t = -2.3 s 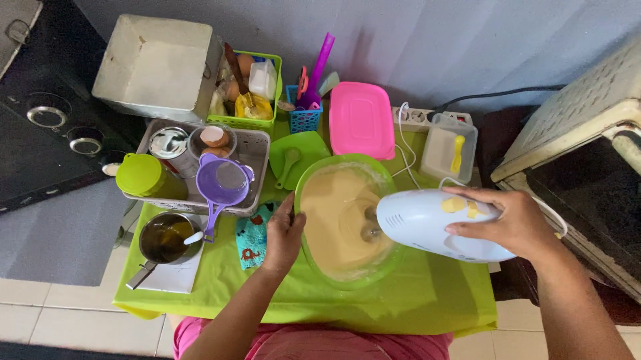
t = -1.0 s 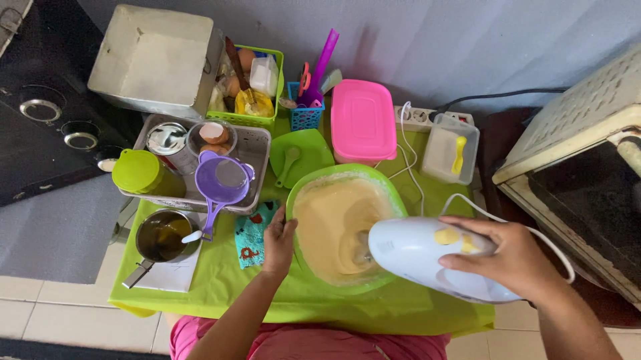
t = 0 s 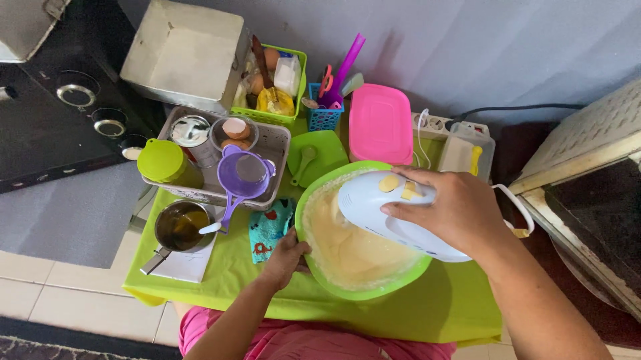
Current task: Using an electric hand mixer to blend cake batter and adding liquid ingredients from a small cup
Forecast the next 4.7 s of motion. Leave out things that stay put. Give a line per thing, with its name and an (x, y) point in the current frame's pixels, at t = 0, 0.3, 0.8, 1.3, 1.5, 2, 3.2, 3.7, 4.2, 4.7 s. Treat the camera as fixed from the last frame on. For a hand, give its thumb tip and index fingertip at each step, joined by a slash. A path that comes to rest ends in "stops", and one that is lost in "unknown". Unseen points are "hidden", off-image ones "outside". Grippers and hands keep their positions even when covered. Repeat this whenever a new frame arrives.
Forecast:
white electric hand mixer: (399, 212) (379, 210) (391, 233) (387, 209) (408, 205) (459, 248) (462, 259) (422, 265) (407, 218) (456, 259)
pair of metal beaters: (340, 216) (341, 215) (343, 213) (345, 211) (346, 210) (380, 244) (385, 238) (350, 251) (345, 207) (379, 243)
left hand: (308, 249)/(304, 228) (310, 249)/(306, 228) (312, 250)/(308, 229) (314, 251)/(310, 230) (315, 251)/(308, 228) (314, 225)/(307, 202) (304, 214)/(305, 190) (305, 223)/(301, 201) (309, 225)/(304, 204) (302, 222)/(299, 203)
right hand: (392, 214)/(397, 174) (366, 216)/(372, 175) (379, 245)/(372, 198) (375, 210)/(382, 169) (396, 197)/(406, 160) (460, 245)/(461, 203) (469, 266)/(475, 222) (436, 281)/(433, 234) (410, 220)/(421, 186) (469, 280)/(467, 225)

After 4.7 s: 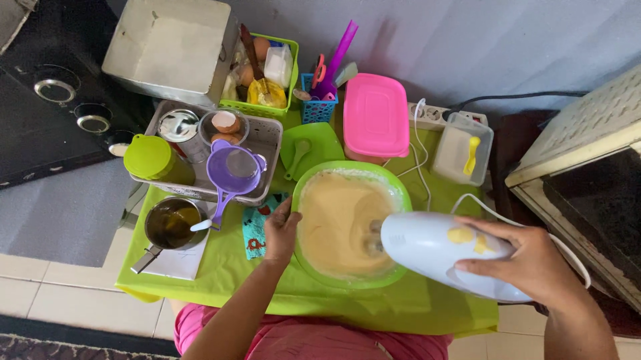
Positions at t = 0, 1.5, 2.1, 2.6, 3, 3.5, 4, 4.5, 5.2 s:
white electric hand mixer: (453, 253) (452, 261) (441, 245) (432, 232) (432, 231) (464, 221) (458, 222) (455, 228) (455, 229)
pair of metal beaters: (375, 238) (377, 244) (367, 226) (362, 211) (366, 213) (373, 198) (376, 204) (375, 210) (381, 207)
left hand: (297, 217)/(293, 198) (298, 217)/(294, 199) (298, 218)/(294, 199) (299, 217)/(295, 196) (299, 218)/(295, 196) (298, 217)/(294, 197) (298, 217)/(294, 198) (300, 203)/(299, 185) (296, 201)/(291, 184)
right hand: (465, 275)/(464, 218) (472, 284)/(473, 232) (474, 255)/(487, 234) (462, 242)/(466, 225) (467, 235)/(479, 211) (495, 236)/(510, 215) (470, 229)/(485, 221) (468, 234)/(482, 224) (471, 237)/(477, 225)

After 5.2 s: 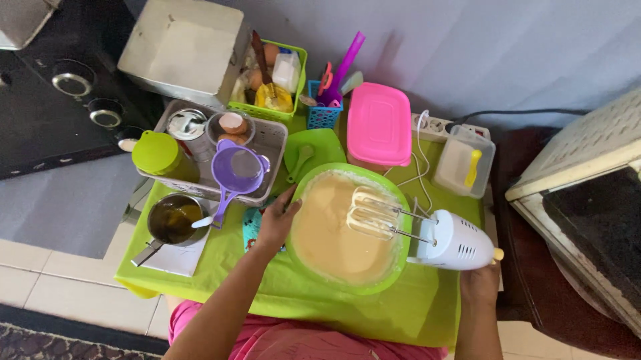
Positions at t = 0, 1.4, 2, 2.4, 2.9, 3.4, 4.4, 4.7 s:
white electric hand mixer: (456, 242) (451, 254) (454, 286) (443, 301) (428, 278) (445, 279) (505, 297) (470, 266)
pair of metal beaters: (383, 216) (374, 201) (376, 213) (371, 218) (358, 209) (355, 207) (354, 214) (354, 221)
left hand: (298, 205)/(295, 189) (404, 239)/(400, 224) (411, 235)/(422, 229) (402, 230)/(409, 231) (379, 212)/(388, 211) (373, 209)/(380, 212) (369, 220)/(370, 224) (361, 230)/(360, 245)
right hand: (471, 251)/(478, 239) (470, 279)/(471, 256) (501, 312)/(468, 284) (493, 331)/(461, 332) (454, 297)/(439, 299) (446, 291)/(433, 301) (538, 313)/(508, 319) (459, 252)/(450, 250)

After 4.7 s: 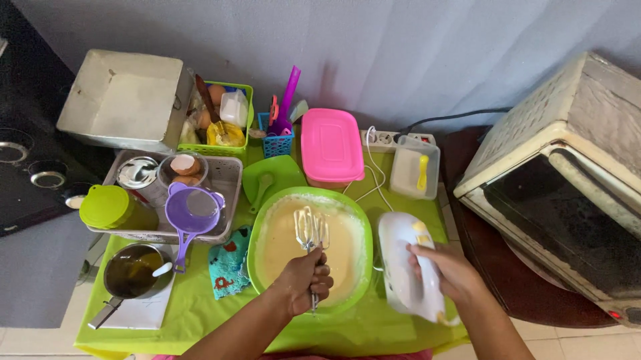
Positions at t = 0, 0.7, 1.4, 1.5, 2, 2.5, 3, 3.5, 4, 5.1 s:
white electric hand mixer: (411, 264) (384, 224) (387, 199) stops
pair of metal beaters: (311, 238) (302, 234) (308, 241) (310, 240) (310, 230) (308, 232) (308, 228) (310, 231) (311, 224) hidden
clear plastic container with yellow spoon: (415, 169) (415, 169) (415, 169) (415, 169) (415, 169) (415, 169) (415, 169) (408, 166) (392, 129) (341, 126)
left hand: (319, 245)/(320, 260) (297, 261)/(305, 265) (284, 254)/(285, 257) (283, 252)/(284, 254) (284, 257)/(285, 254) (281, 262)/(286, 258) (283, 258)/(289, 256) (284, 263)/(290, 262) (287, 254)/(292, 254) unknown
right hand: (416, 251)/(409, 250) (390, 209)/(400, 216) (307, 131)/(311, 116) (307, 133)/(313, 118) (302, 135)/(309, 118) (315, 160)/(324, 130) (423, 201)/(418, 200) (423, 199)/(418, 198) (413, 164)/(409, 158) (384, 138)/(385, 140)

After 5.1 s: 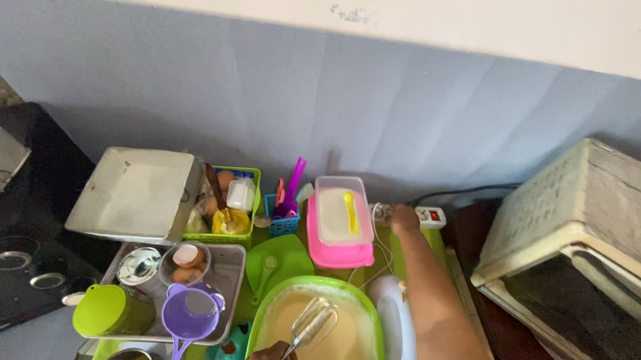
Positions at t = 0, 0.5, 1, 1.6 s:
right hand: (390, 211)/(391, 212) (387, 201)/(388, 208) (390, 211)/(391, 212) (338, 172)/(337, 159)

